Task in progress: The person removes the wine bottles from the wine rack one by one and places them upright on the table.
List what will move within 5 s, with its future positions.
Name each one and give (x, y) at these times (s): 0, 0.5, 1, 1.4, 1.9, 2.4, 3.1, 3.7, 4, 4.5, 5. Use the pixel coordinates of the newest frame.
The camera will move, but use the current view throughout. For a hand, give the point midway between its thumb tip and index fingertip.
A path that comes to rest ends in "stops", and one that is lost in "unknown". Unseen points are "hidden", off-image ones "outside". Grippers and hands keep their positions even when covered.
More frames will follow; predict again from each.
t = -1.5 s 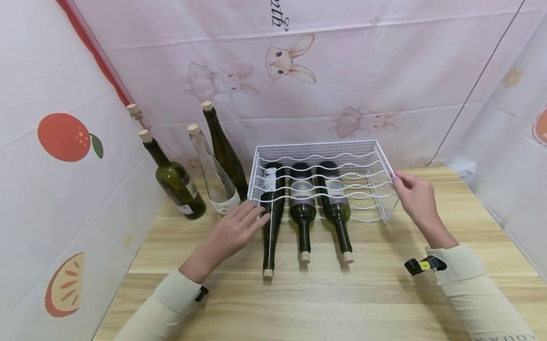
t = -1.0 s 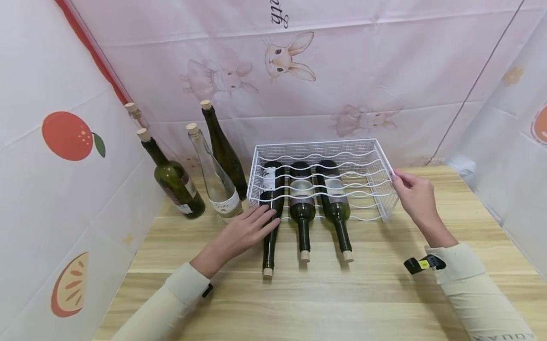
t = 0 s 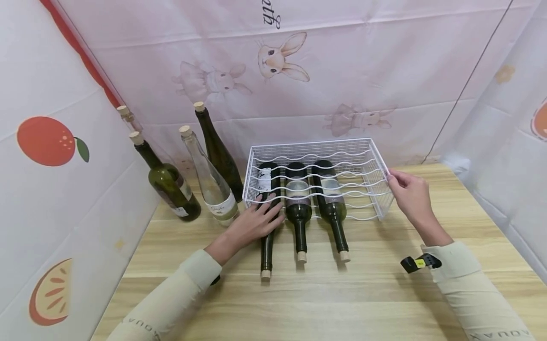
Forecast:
tall tapered green wine bottle: (269, 207) (269, 206) (269, 206) (269, 208) (269, 212) (268, 216) (266, 223) (264, 228) (262, 230) (259, 232) (256, 235)
left hand: (273, 215) (271, 215) (270, 216) (270, 218) (269, 222) (267, 226) (267, 232) (264, 236) (262, 239) (260, 242) (257, 246)

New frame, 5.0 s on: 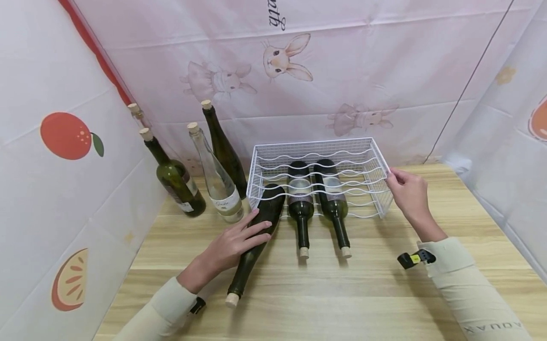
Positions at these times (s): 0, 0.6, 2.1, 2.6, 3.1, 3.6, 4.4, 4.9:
tall tapered green wine bottle: (260, 229) (255, 232) (248, 230) (245, 222) (242, 212) (244, 208) (254, 203) (262, 197)
left hand: (260, 240) (256, 242) (251, 231) (249, 220) (247, 212) (247, 206) (252, 199) (263, 193)
right hand: (384, 171) (384, 171) (385, 171) (385, 171) (386, 171) (384, 168) (349, 179) (328, 188)

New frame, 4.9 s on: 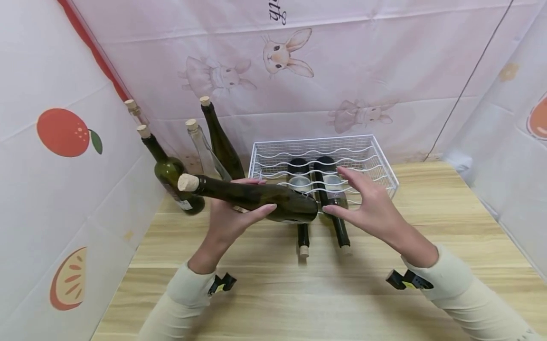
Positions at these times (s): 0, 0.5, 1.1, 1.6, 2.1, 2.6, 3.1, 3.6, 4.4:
tall tapered green wine bottle: (262, 199) (279, 197) (287, 195) (294, 194) (305, 193) (324, 190) (346, 186) (382, 176) (424, 168)
left hand: (263, 195) (277, 192) (288, 191) (298, 191) (312, 193) (320, 191) (313, 191) (301, 202) (291, 211)
right hand: (328, 189) (311, 198) (304, 203) (306, 203) (317, 203) (333, 201) (355, 199) (384, 195) (417, 185)

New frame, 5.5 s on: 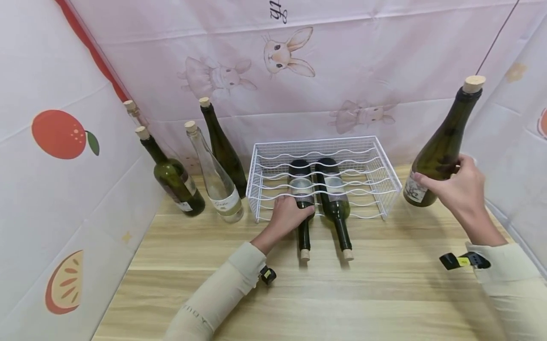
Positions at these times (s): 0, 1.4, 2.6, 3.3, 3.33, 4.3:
tall tapered green wine bottle: (438, 153) (422, 139) stops
right hand: (428, 166) (413, 147) (408, 150) (404, 152) (404, 152) (432, 154)

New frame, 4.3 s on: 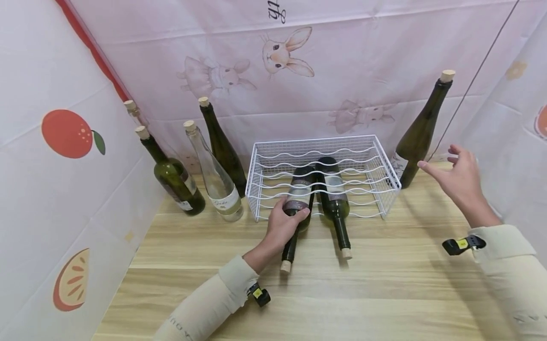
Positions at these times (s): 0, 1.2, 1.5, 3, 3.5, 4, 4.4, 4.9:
green wine bottle with blue and purple label: (297, 205) (286, 220) (282, 223) (270, 232) (270, 235) (269, 238) stops
left hand: (294, 202) (282, 219) (278, 223) (264, 235) (264, 237) (265, 239) stops
right hand: (431, 152) (402, 161) (387, 168) (308, 210) (294, 219) (286, 227) (284, 229) (281, 232)

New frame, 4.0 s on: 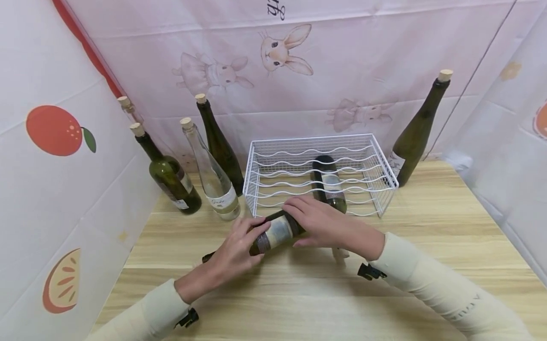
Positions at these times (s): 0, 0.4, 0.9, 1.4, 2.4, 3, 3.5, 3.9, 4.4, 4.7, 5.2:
green wine bottle with blue and purple label: (267, 238) (266, 239) (265, 240) (267, 240) (276, 225) (289, 211) (309, 199) (331, 191) (361, 181) (374, 177) (398, 169)
left hand: (263, 239) (264, 241) (264, 243) (270, 242) (276, 232) (274, 230) (278, 230) (286, 227) (299, 223) (303, 217) (310, 211)
right hand: (284, 226) (282, 228) (279, 231) (282, 232) (295, 219) (309, 209) (328, 201) (349, 195) (377, 189) (390, 186) (409, 181)

